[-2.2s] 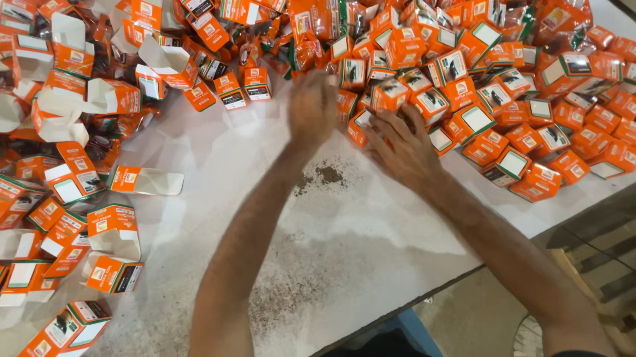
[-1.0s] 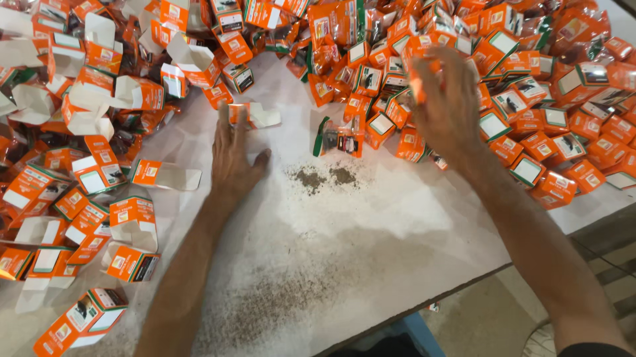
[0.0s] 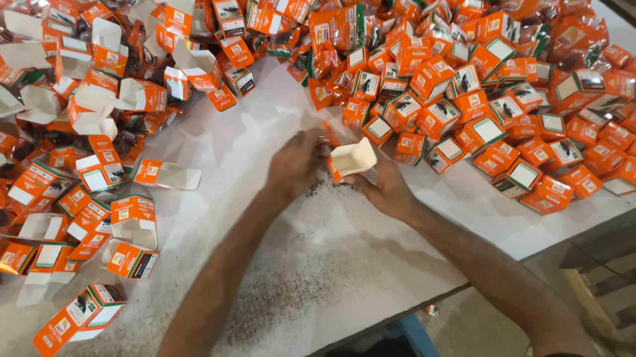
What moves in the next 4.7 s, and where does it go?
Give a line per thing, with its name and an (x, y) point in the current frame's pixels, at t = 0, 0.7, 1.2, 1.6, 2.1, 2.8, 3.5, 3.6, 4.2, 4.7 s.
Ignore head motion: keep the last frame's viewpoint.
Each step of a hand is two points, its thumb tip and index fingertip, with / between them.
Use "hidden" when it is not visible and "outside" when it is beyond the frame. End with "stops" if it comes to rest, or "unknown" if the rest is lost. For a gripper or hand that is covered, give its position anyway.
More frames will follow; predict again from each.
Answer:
orange carton: (350, 161) (305, 179) (298, 174) (290, 176) (290, 174) (297, 176) (323, 138) (357, 96) stops
orange and clear pouch: (326, 139) (302, 193) (298, 178) (290, 178) (284, 176) hidden hidden hidden hidden hidden
orange carton: (162, 174) (162, 174) (162, 174) (162, 174) (162, 174) (162, 174) (162, 174) (165, 164) (288, 162) (283, 176)
left hand: (321, 162)/(320, 130) (299, 203)/(299, 179) (292, 177)/(291, 165) (287, 174)/(291, 164) (276, 171)/(289, 169) (297, 185)/(295, 171) (205, 186)/(210, 147) (157, 182)/(161, 140) (205, 131)/(196, 107) (220, 160)/(219, 143)
right hand: (346, 178)/(348, 151) (313, 209)/(298, 173) (299, 203)/(292, 162) (301, 201)/(298, 154) (311, 194)/(294, 165) (307, 189)/(313, 165) (321, 154)/(321, 123) (338, 125)/(364, 89) (294, 188)/(299, 148) (293, 201)/(289, 167)

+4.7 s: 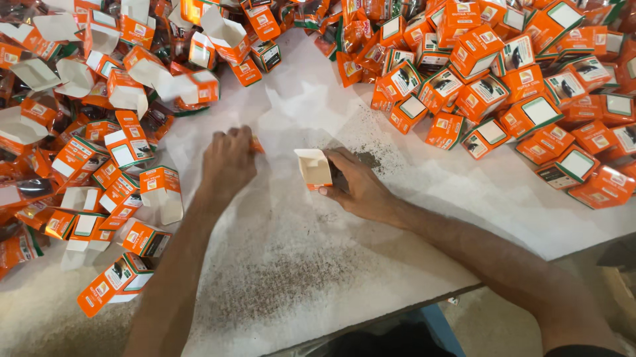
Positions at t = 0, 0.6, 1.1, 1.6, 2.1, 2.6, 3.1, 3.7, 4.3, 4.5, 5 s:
orange carton: (315, 170) (316, 165) (314, 169) (315, 173) (313, 173) (315, 175) (324, 179) (325, 176) (450, 44) (452, 50) (452, 50)
orange and clear pouch: (254, 146) (325, 177) (320, 172) (317, 172) (315, 174) (314, 176) hidden hidden hidden hidden hidden
orange carton: (195, 89) (195, 89) (195, 89) (195, 89) (195, 89) (195, 89) (195, 89) (195, 89) (221, 100) (284, 136) (316, 160)
left hand: (251, 146)/(249, 129) (321, 190)/(323, 171) (316, 173)/(300, 151) (318, 176)/(320, 161) (315, 171)/(310, 164) (302, 171)/(315, 167) (315, 182)/(322, 164) (324, 193)/(320, 183) (236, 108)/(215, 80) (295, 132)/(298, 115) (220, 101)/(201, 75)
right hand: (323, 192)/(320, 156) (326, 190)/(322, 160) (323, 199)/(321, 160) (323, 197)/(321, 154) (324, 197)/(323, 154) (328, 195)/(322, 167) (325, 193)/(336, 162) (328, 192)/(336, 158) (372, 117)/(403, 73) (328, 179)/(345, 119) (329, 179)/(328, 146)

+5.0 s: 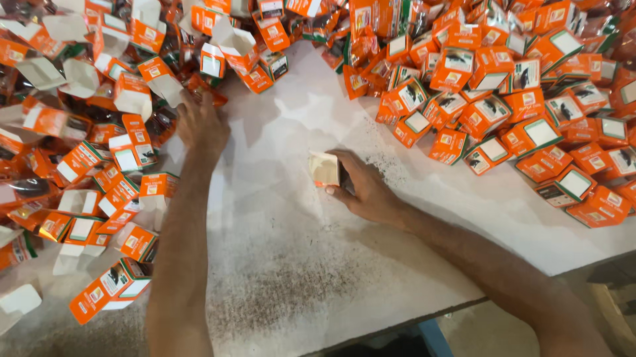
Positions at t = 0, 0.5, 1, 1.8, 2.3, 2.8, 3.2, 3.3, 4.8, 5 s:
orange carton: (325, 170) (321, 174) (317, 172) (316, 174) (315, 175) (323, 182) (324, 181) (328, 182) (308, 74) (308, 74)
orange and clear pouch: (204, 92) (273, 167) (324, 186) (316, 178) (314, 179) hidden hidden hidden hidden hidden
orange carton: (161, 79) (161, 79) (161, 79) (161, 79) (161, 79) (161, 79) (161, 79) (161, 79) (321, 174) (326, 166)
orange and clear pouch: hidden hidden hidden hidden hidden hidden hidden hidden (163, 127) (144, 125)
left hand: (223, 107)/(205, 82) (275, 184)/(271, 167) (322, 198)/(318, 177) (320, 174)/(309, 168) (300, 175)/(316, 169) (316, 189)/(323, 168) (321, 191)/(322, 178) (317, 192)/(319, 183) (280, 155)/(286, 135) (183, 132)/(145, 108)
right hand: (329, 188)/(329, 156) (326, 196)/(326, 164) (324, 202)/(327, 173) (329, 200)/(327, 158) (339, 197)/(325, 168) (327, 198)/(332, 164) (327, 197)/(335, 164) (327, 197)/(333, 165) (321, 194)/(321, 154) (325, 189)/(330, 147)

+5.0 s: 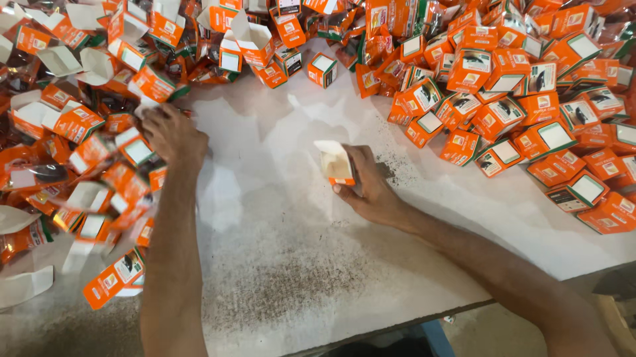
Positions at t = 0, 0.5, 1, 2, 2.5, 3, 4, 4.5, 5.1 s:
orange carton: (336, 164) (332, 172) (332, 164) (332, 168) (330, 171) (324, 175) (329, 176) (331, 179) (546, 70)
orange and clear pouch: (159, 117) (284, 151) (342, 182) (339, 177) (334, 176) (324, 178) hidden hidden hidden
left hand: (196, 126)/(160, 100) (273, 172)/(280, 144) (330, 191)/(334, 181) (329, 173)/(306, 147) (328, 163)/(319, 145) (309, 165)/(323, 166) (333, 192)/(329, 177) (318, 204)/(331, 191) (327, 203)/(331, 184)
right hand: (335, 186)/(341, 144) (334, 199)/(337, 165) (336, 197)/(333, 168) (332, 202)/(332, 165) (336, 200)/(342, 154) (343, 198)/(335, 166) (339, 192)/(347, 152) (335, 199)/(342, 154) (400, 141)/(445, 98)

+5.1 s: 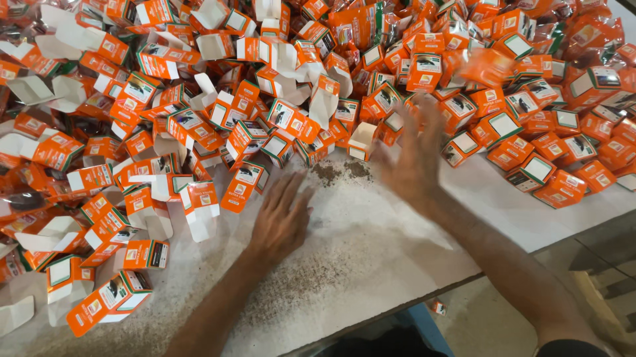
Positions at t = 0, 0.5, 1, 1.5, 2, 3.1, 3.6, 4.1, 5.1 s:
orange carton: (362, 141) (341, 126) (243, 9) (283, 136) (297, 139) (255, 211) (313, 209) (316, 200) (308, 193)
orange and clear pouch: hidden hidden hidden hidden hidden (296, 150) (296, 150) (311, 151) (314, 198)
left hand: (308, 207)/(310, 188) (297, 145)/(284, 113) (162, 43)/outside (258, 42)/(229, 16) (251, 134)/(255, 102) (166, 153)/(97, 143) (267, 166)/(262, 157) (305, 165)/(322, 134) (315, 212)/(308, 190)
right hand: (371, 142)/(406, 98) (334, 147)/(350, 110) (219, 8)/outside (282, 162)/(294, 107) (293, 163)/(312, 112) (268, 232)/(254, 198) (317, 230)/(310, 198) (321, 222)/(319, 186) (314, 219)/(310, 186)

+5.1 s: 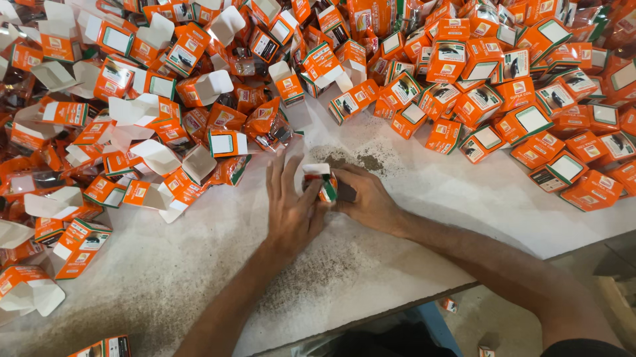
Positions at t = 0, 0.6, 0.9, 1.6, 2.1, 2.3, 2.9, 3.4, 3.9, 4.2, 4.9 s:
orange carton: (320, 182) (319, 180) (318, 182) (322, 189) (323, 185) (322, 185) (322, 184) (421, 81) (425, 193) stops
orange carton: (228, 144) (228, 144) (228, 144) (228, 144) (228, 144) (228, 144) (228, 144) (229, 142) (332, 171) (320, 186) (330, 192)
orange and clear pouch: (231, 171) (231, 171) (231, 171) (231, 171) (231, 171) (231, 171) (231, 171) (231, 171) (231, 171) (233, 173) (318, 187)
left hand: (326, 202)/(320, 180) (318, 179)/(319, 167) (308, 185)/(315, 181) (323, 205)/(324, 185) (322, 202)/(322, 192) (317, 205)/(322, 191) (316, 204)/(316, 199) (238, 157)/(213, 118) (327, 216)/(326, 188) (250, 185)/(237, 166) (327, 210)/(322, 190)
right hand: (325, 209)/(322, 176) (325, 206)/(333, 163) (332, 204)/(322, 180) (328, 200)/(339, 173) (324, 201)/(341, 170) (325, 202)/(340, 171) (326, 203)/(334, 168) (358, 152)/(386, 116) (338, 185)/(331, 153) (323, 211)/(323, 166) (329, 212)/(326, 182)

